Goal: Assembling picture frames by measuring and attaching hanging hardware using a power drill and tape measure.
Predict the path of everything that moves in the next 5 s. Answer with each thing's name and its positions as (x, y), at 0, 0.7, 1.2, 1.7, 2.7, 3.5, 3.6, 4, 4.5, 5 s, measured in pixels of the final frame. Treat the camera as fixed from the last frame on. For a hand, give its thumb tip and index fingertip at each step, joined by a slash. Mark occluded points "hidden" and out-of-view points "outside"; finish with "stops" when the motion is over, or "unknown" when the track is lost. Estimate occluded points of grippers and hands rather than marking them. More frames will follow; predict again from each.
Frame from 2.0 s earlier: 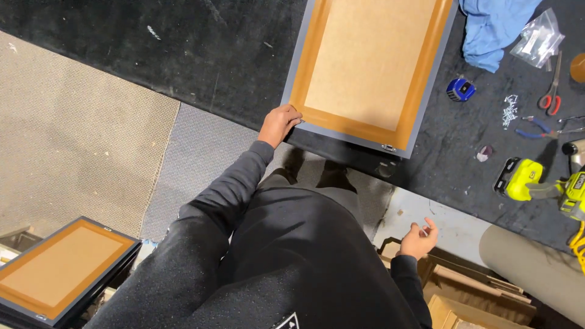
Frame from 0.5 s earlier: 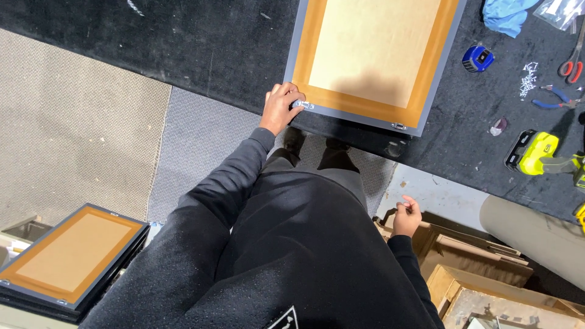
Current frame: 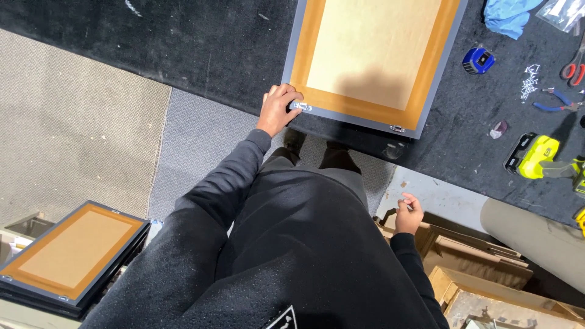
lime green cordless drill: (559, 166) (559, 166) (532, 168) (515, 175) (508, 177) (540, 174) (544, 174) (551, 173) (486, 175) (539, 188)
left hand: (301, 113)/(301, 101) (329, 101)/(328, 89) (503, 93)/(505, 93) (509, 104)/(523, 97) (516, 95)/(520, 98) (518, 92)/(524, 94) (515, 91)/(522, 92) (515, 105)/(521, 102) (478, 68)/(476, 64) (388, 63)/(387, 60)
right hand: (399, 202)/(404, 194) (451, 209)/(467, 209) (534, 157)/(530, 174) (526, 169)/(532, 173) (521, 173)/(524, 167) (540, 164)/(555, 164) (545, 163)/(564, 162) (555, 162)/(576, 161) (483, 164)/(485, 164) (531, 171)/(526, 180)

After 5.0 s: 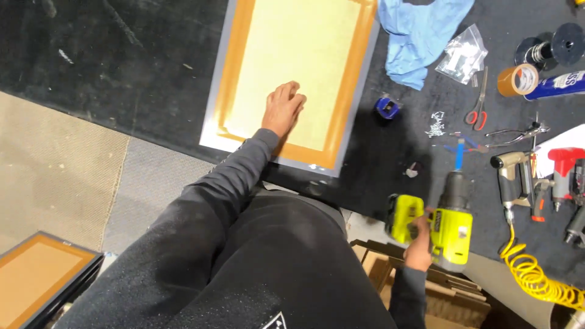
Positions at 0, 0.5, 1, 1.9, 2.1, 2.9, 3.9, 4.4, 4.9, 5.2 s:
lime green cordless drill: (443, 227) (324, 217) (297, 213) (285, 209) (285, 208) (286, 201) (244, 156) (239, 156) (232, 159) (233, 159)
small metal D-ring hanger: (224, 149) (224, 149) (224, 149) (224, 149) (224, 149) (224, 149) (239, 148) (241, 148) (223, 147) (227, 147)
small silver screw: hidden (250, 142) (225, 150) (219, 144) (218, 142) (223, 138) hidden hidden hidden hidden
left hand: (301, 108)/(299, 105) (247, 140)/(250, 137) (225, 150)/(228, 145) (218, 142)/(220, 136) (217, 141)/(220, 136) (224, 138)/(225, 133) (233, 144)/(246, 145) (238, 143)/(249, 142) (230, 144)/(217, 112) (231, 144)/(219, 109)
right hand: (426, 212)/(424, 220) (307, 223)/(318, 217) (276, 224)/(283, 218) (263, 217)/(269, 217) (263, 214)/(271, 214) (272, 213)/(281, 200) (236, 175)/(260, 166) (231, 172)/(256, 168) (230, 178)/(245, 157) (229, 177)/(249, 162)

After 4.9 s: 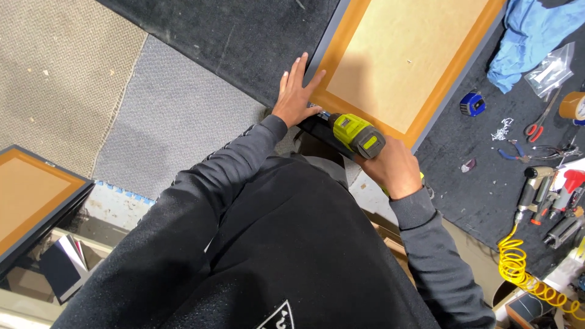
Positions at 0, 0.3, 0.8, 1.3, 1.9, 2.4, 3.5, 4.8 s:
lime green cordless drill: (358, 135) (356, 135) (356, 134) (355, 135) (353, 131) (388, 163) (454, 176) (361, 140)
small silver screw: (409, 61) (409, 61) (409, 61) (409, 61) (409, 61) (409, 61) (422, 105) hidden
left hand: (318, 107)/(324, 71) (317, 107)/(325, 69) (315, 108)/(326, 68) (317, 108)/(326, 68) (316, 109)/(326, 67) (309, 83)/(320, 65) (411, 103)/(417, 96) (303, 96)/(318, 98)
right hand: (356, 155)/(369, 136) (353, 153)/(369, 141) (356, 156)/(372, 144) (353, 156)/(369, 139) (358, 152)/(368, 137) (382, 185)/(391, 168) (442, 188)/(446, 182) (346, 151)/(368, 147)

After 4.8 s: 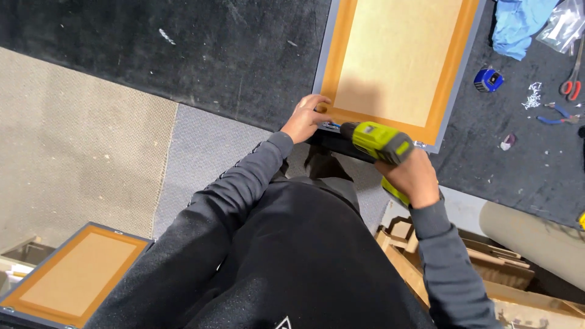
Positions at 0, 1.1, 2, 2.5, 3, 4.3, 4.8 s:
lime green cordless drill: (382, 144) (349, 131) (346, 129) (344, 128) (343, 128) hidden hidden
left hand: (319, 119)/(333, 118) (323, 122)/(333, 116) (317, 125)/(332, 117) (317, 125)/(332, 117) (319, 125)/(332, 116) (321, 143)/(329, 122) (321, 143)/(320, 121)
right hand: (370, 158)/(391, 149) (353, 151)/(374, 146) stops

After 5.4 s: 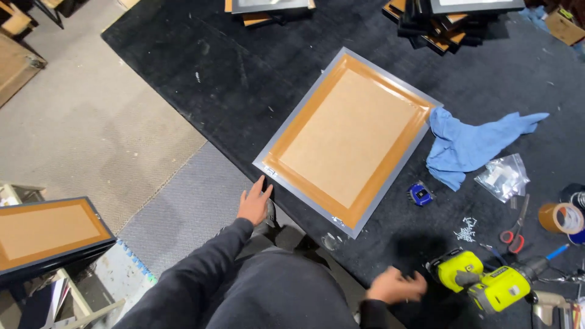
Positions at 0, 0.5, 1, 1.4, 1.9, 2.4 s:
gray picture frame with brown paper backing: (347, 139) (345, 138) (310, 143) (265, 172) (298, 154) (307, 145)
left hand: (264, 203)/(270, 186) (285, 217)/(290, 212) (249, 217)/(253, 214) (191, 241)/(196, 233) (204, 149)/(206, 141) (229, 187)/(226, 175)
right hand: (401, 270)/(417, 274) (357, 207)/(359, 207) (332, 188)/(336, 197) (342, 180)/(348, 171) (338, 233)/(353, 229) (360, 199)/(401, 175)

